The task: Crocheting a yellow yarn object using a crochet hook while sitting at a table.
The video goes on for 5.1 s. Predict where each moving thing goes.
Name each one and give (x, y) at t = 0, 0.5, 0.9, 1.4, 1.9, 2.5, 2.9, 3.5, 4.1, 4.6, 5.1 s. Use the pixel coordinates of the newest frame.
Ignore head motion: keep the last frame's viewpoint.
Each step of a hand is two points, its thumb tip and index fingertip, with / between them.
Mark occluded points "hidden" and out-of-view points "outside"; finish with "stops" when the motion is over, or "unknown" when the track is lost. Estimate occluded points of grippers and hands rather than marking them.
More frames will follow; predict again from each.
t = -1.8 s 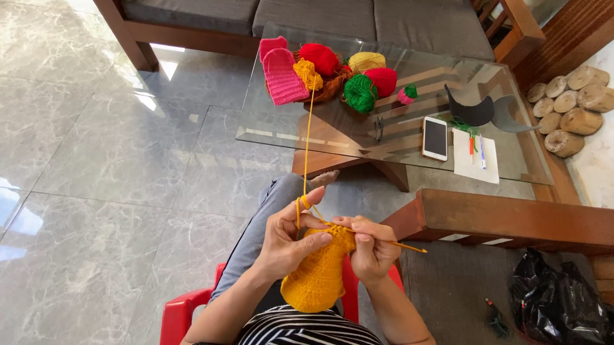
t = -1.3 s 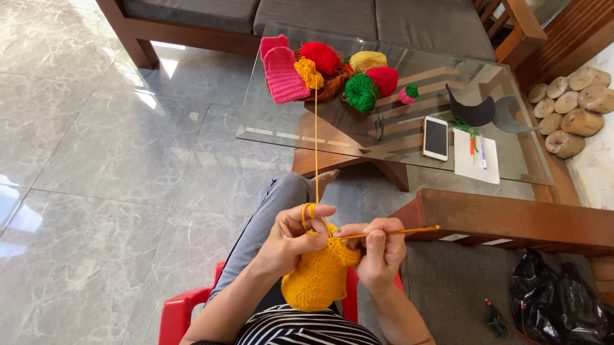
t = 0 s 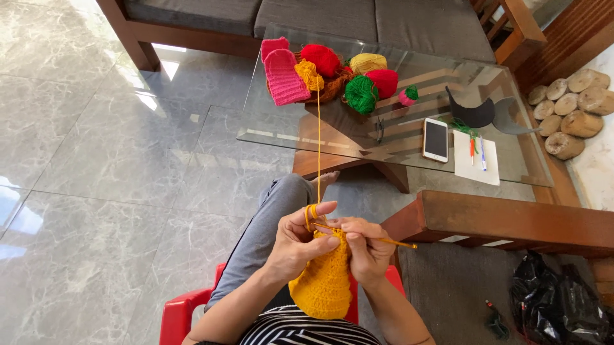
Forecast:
yellow crocheted piece: (322, 278) (342, 281) (341, 290) (315, 275) (313, 270) (302, 280) (303, 274) (316, 263) (309, 276) (306, 273) (312, 261)
orange-gold crochet hook: (369, 237) (378, 227) (388, 236) (353, 254) (373, 245) (382, 250) (370, 230) (353, 252) (367, 220) (373, 229) (357, 255)
left hand: (335, 241)/(335, 205) (311, 221)/(312, 229) (301, 231)/(291, 243) (333, 232)/(301, 180) (330, 239)/(299, 174) (316, 246)/(326, 198) (324, 242)/(331, 203) (331, 237)/(324, 193) (331, 247)/(331, 215) (327, 246)/(329, 222) (322, 233)/(311, 240)
right hand: (351, 234)/(348, 231) (376, 226)/(365, 229) (382, 236)/(371, 238) (337, 240)/(338, 233) (358, 239)/(351, 230) (373, 250)/(358, 242) (370, 231)/(357, 232) (337, 231)/(339, 228) (373, 217)/(359, 221) (368, 226)/(359, 228) (340, 247)/(337, 240)

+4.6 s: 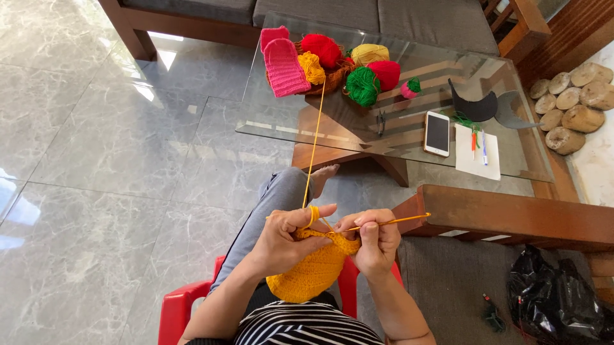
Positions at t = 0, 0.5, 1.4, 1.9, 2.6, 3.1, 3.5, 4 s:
yellow crocheted piece: (309, 268) (316, 256) (306, 267) (312, 271) (339, 267) (349, 285) (324, 275) (320, 272)
orange-gold crochet hook: (378, 224) (361, 251) (364, 255) (380, 227) (387, 219) (390, 238) (387, 245) (374, 228)
left hand: (330, 241)/(333, 217) (325, 228)/(314, 235) (329, 239)/(326, 189) (324, 235)/(333, 215) (310, 228)/(308, 233) (308, 244)/(287, 246) (348, 239)/(310, 171) (336, 240)/(309, 173)
right hand: (372, 222)/(363, 224) (344, 242)/(341, 235) (339, 241)/(339, 235) (373, 224)/(364, 225) (376, 218)/(367, 220) (387, 237)/(374, 238) (369, 237)/(365, 230) (367, 223)/(355, 222)

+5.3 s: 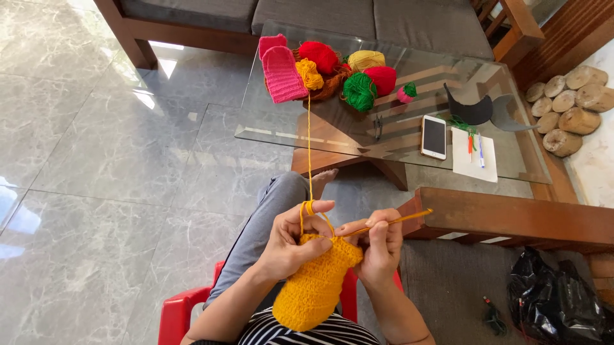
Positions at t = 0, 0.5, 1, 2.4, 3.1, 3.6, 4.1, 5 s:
yellow crocheted piece: (314, 284) (323, 281) (313, 274) (312, 269) (317, 270) (310, 273) (312, 266) (315, 273)
orange-gold crochet hook: (383, 224) (374, 234) (353, 247) (362, 223) (373, 249) (375, 217) (366, 249) (378, 227)
left hand: (330, 240)/(332, 204) (337, 238)/(332, 190) (338, 234)/(318, 178) (327, 237)/(323, 205) (335, 240)/(328, 188) (329, 245)/(327, 206) (319, 230)/(322, 219) (322, 234)/(326, 215)
right hand: (382, 225)/(371, 226) (359, 232)/(353, 231) (333, 235)/(334, 234) (355, 220)/(344, 224) (354, 233)/(351, 229) (378, 215)/(364, 218) (351, 239)/(347, 233) (378, 225)/(366, 228)

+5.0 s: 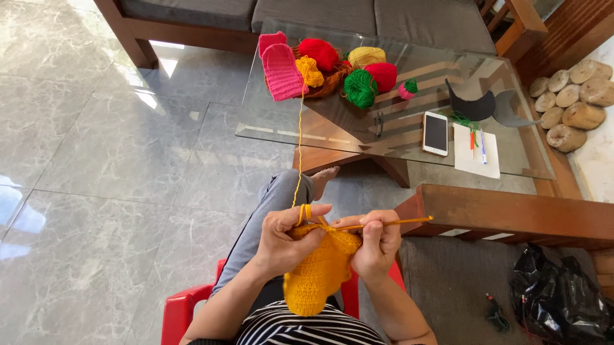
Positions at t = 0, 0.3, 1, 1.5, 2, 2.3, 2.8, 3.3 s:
orange-gold crochet hook: (380, 224) (364, 224) (365, 229) (351, 247) (378, 238) (380, 237) (380, 228) (356, 240)
left hand: (324, 231)/(328, 212) (329, 233)/(331, 209) (321, 272)/(309, 172) (332, 230)/(296, 180) (322, 230)/(298, 170) (322, 232)/(312, 176) (326, 245)/(330, 189) (330, 227)/(306, 180)
right hand: (380, 222)/(368, 225) (355, 221)/(346, 223) (362, 226)/(349, 230) (338, 236)/(338, 231) (365, 229)/(360, 226) (368, 233)/(360, 230) (374, 230)/(363, 229) (335, 225)/(333, 220)

